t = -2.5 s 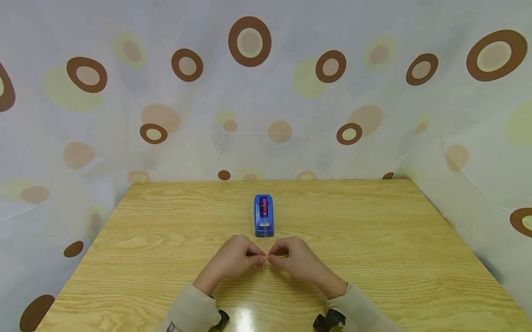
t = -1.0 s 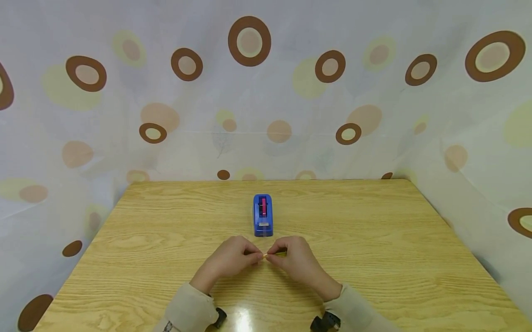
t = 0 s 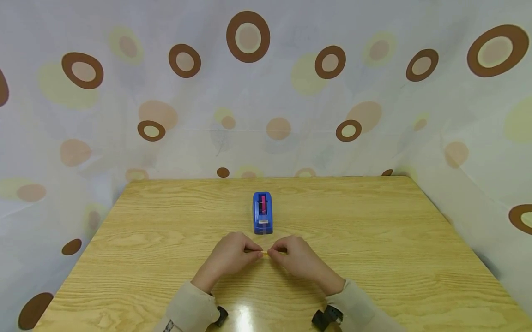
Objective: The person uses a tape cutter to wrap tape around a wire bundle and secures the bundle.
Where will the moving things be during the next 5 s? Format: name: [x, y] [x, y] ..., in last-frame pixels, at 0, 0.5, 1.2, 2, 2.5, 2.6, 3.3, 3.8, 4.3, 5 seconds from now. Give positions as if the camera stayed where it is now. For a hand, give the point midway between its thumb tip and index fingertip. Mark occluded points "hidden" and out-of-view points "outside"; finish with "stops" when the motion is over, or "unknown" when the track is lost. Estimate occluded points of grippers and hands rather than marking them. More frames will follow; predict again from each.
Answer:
right hand: [274, 250] [274, 250] [274, 248] [275, 247] [277, 245] [278, 246] [276, 243] [275, 243] stops

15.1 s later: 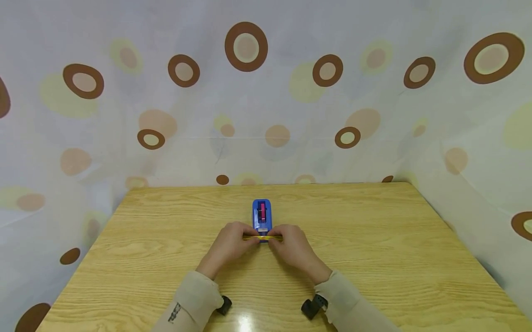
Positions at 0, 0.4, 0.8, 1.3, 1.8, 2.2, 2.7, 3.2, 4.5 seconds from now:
left hand: [266, 236] [263, 236] [263, 236] [263, 235] [264, 235] [265, 234] [266, 234] [265, 234] [267, 222]

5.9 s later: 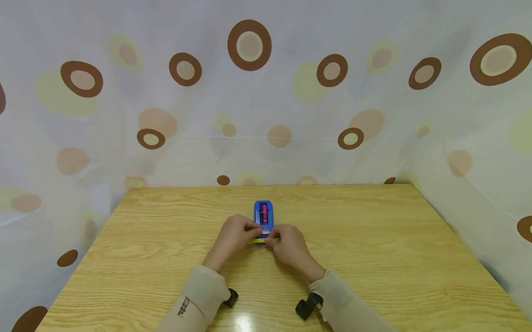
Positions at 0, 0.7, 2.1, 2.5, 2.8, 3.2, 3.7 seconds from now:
yellow wire bundle: [264, 241] [264, 241] [266, 234] [267, 231] [268, 229] stops
right hand: [273, 239] [273, 238] [274, 232] [274, 229] [273, 228] stops

